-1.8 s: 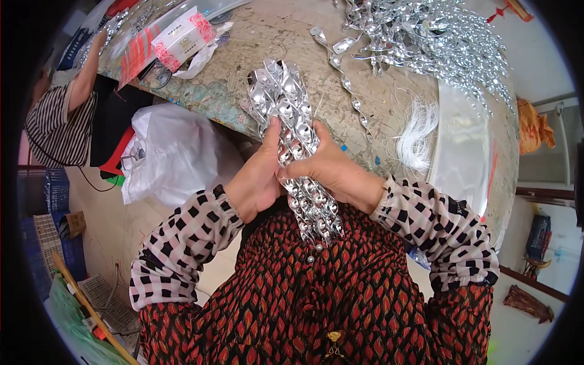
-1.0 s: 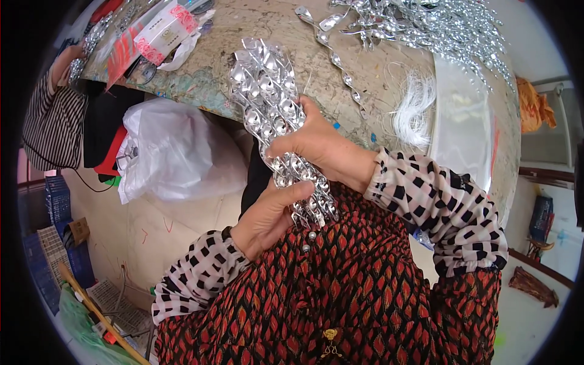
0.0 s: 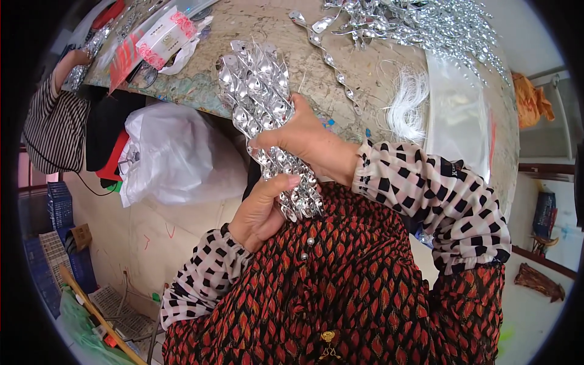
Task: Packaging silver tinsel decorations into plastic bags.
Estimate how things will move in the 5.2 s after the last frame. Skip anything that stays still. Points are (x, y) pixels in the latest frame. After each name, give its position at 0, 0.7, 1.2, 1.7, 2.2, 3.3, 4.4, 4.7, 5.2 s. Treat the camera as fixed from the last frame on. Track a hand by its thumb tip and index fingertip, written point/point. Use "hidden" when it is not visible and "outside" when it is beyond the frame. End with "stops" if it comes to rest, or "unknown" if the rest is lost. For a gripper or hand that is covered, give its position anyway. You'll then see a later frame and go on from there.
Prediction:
bundle of silver spiral decorations: (268, 130) (264, 130) (259, 134) (254, 117) (254, 122) (340, 329) (426, 341) (426, 334) (433, 331)
clear plastic bag: (458, 119) (458, 119) (458, 119) (458, 119) (458, 119) (458, 119) (458, 119) (470, 185) (462, 167)
red peel-off strip: hidden hidden hidden hidden hidden hidden (475, 267) (483, 266) (470, 250)
left hand: (295, 177)/(306, 174) (298, 180)/(311, 178) (282, 195)/(293, 172) (285, 202)/(294, 180) (290, 211)/(295, 190) (370, 300)/(327, 335) (453, 299)/(426, 327) (467, 273)/(459, 262) (458, 242)/(474, 223)
right hand: (259, 141)/(280, 103) (255, 137)/(289, 102) (299, 131)/(306, 103) (264, 166)/(233, 169) (269, 182)/(241, 193) (326, 352)/(326, 312) (414, 362)/(417, 329) (416, 355)/(419, 314) (423, 353)/(424, 317)

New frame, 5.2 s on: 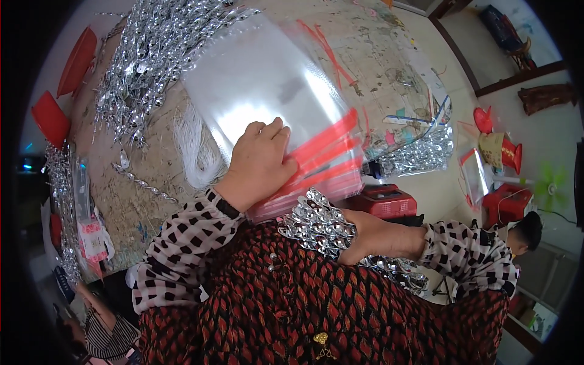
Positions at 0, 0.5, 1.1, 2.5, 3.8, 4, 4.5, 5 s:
bundle of silver spiral decorations: (339, 235) (336, 236) (338, 231) (350, 230) (344, 215) (341, 216) (343, 212) (339, 205)
clear plastic bag: (269, 102) (265, 102) (267, 100) (272, 112) (270, 123) (269, 124) (272, 123) (276, 114)
red peel-off strip: (308, 146) (304, 145) (309, 142) (306, 148) (300, 156) (300, 158) (297, 160) (280, 177)
left hand: (286, 156)/(284, 131) (281, 147)/(285, 125) (284, 166)/(297, 139) (310, 195)/(320, 162) (295, 228)/(287, 225) (298, 226)/(294, 229) (293, 219)/(290, 213) (306, 203)/(314, 199)
right hand: (341, 262)/(316, 231) (339, 263)/(314, 231) (342, 256)/(317, 228) (331, 230)/(328, 198) (328, 203)/(320, 206) (337, 213)/(323, 207) (332, 202)/(327, 202) (340, 208)/(331, 201)

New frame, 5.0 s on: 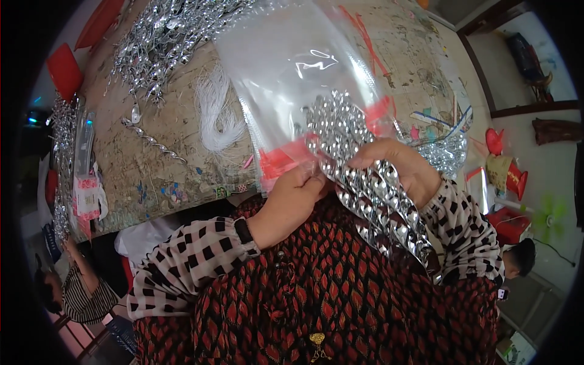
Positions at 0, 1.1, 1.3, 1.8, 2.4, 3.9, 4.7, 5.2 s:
bundle of silver spiral decorations: (367, 178) (250, 322) (238, 319) (208, 295) (201, 272) (129, 302) hidden hidden
clear plastic bag: (301, 91) (137, 265) (144, 265) (148, 258) (156, 239) (131, 304) hidden hidden
left hand: (324, 180)/(331, 178) (193, 303)/(208, 293) (202, 301)/(213, 291) (189, 287)/(197, 282) (181, 269)/(190, 263) (133, 322)/(145, 320) unknown
right hand: (367, 181)/(358, 173) (155, 301)/(164, 299) (161, 295)/(171, 301) (143, 265)/(156, 256) (202, 242)/(218, 211) (142, 298)/(172, 303) unknown

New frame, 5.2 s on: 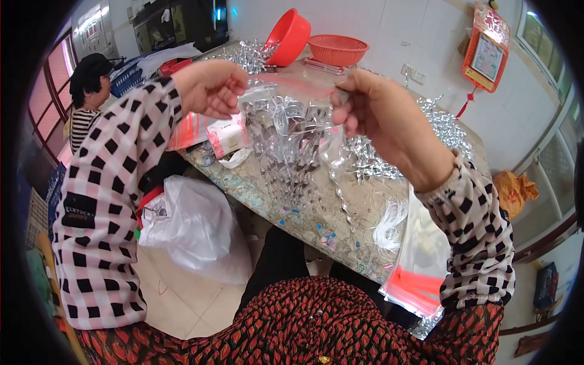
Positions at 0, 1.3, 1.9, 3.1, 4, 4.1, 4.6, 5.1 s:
bundle of silver spiral decorations: (287, 146) (312, 151) (375, 234) (359, 230) (362, 230) (363, 237) stops
clear plastic bag: (290, 144) (310, 138) (377, 228) (363, 222) (364, 222) (365, 229) (366, 228) (362, 226)
red peel-off strip: (292, 82) (315, 41) (407, 157) (378, 170) (374, 177) (381, 188) (376, 190) (371, 180)
left hand: (246, 86)/(238, 93) (224, 112)/(253, 103) (328, 174)/(337, 168) (324, 175)/(340, 183) (319, 179)/(360, 194) (321, 183)/(365, 201) (310, 188)/(356, 201) (348, 241)/(346, 206)
right hand: (341, 81)/(335, 100) (395, 81)/(380, 81) (453, 213)/(446, 203) (409, 258)/(414, 249) (345, 262)/(355, 253) (336, 269)/(343, 255) (337, 264)/(343, 252) (368, 257)/(386, 253)

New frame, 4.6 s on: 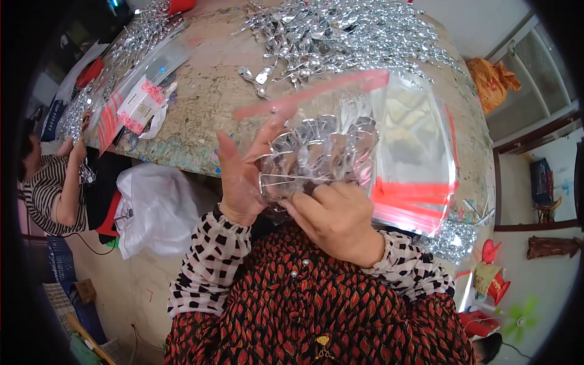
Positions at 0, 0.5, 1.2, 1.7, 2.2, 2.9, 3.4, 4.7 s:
bundle of silver spiral decorations: (315, 162) (309, 163) (319, 159) (310, 155) (315, 155) (314, 150) (309, 155) (262, 166)
clear plastic bag: (315, 151) (307, 149) (319, 145) (322, 145) (320, 146) (317, 141) (311, 145) (257, 153)
red peel-off strip: (312, 92) (301, 79) (314, 77) (330, 68) (333, 69) (335, 59) (359, 67) (245, 97)
left hand: (210, 129)/(290, 115) (289, 181)/(279, 125) (283, 182)/(276, 121) (282, 175)/(269, 100) (276, 154)/(260, 101) (229, 125)/(253, 116) (235, 117)/(249, 105) (223, 121)/(252, 96)
right hand: (291, 209)/(293, 192) (327, 194)/(352, 183) (375, 149)/(391, 124) (399, 150)/(400, 149) (399, 136)/(410, 124) (416, 145)/(416, 142) (395, 134)/(400, 132) (293, 121)/(259, 101)

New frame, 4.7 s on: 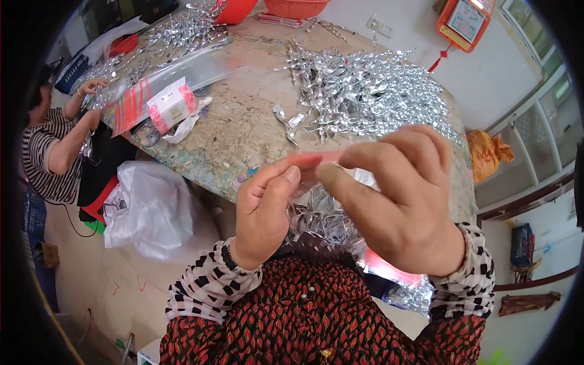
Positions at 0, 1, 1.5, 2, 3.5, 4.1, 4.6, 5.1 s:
bundle of silver spiral decorations: (319, 219) (374, 235) (352, 243) (362, 245) (354, 215) (336, 207) (334, 203) (334, 199)
clear plastic bag: (318, 208) (374, 228) (347, 241) (358, 243) (355, 211) (339, 204) (337, 201) (335, 197)
red peel-off strip: (318, 160) (455, 194) (455, 267) hidden hidden hidden hidden hidden
left hand: (286, 170)/(313, 155) (313, 189)/(335, 169) (325, 170)/(327, 145) (350, 176)/(352, 151) (293, 169)/(310, 169) (281, 167)/(292, 169) (296, 187)/(299, 176) (288, 179)/(280, 170)
right hand: (356, 194)/(342, 175) (486, 202)/(483, 196) (479, 275)/(476, 276) (445, 291)/(445, 290) (397, 212)/(407, 205) (385, 214)/(393, 193) (381, 220)/(386, 207) (388, 198)/(388, 194)

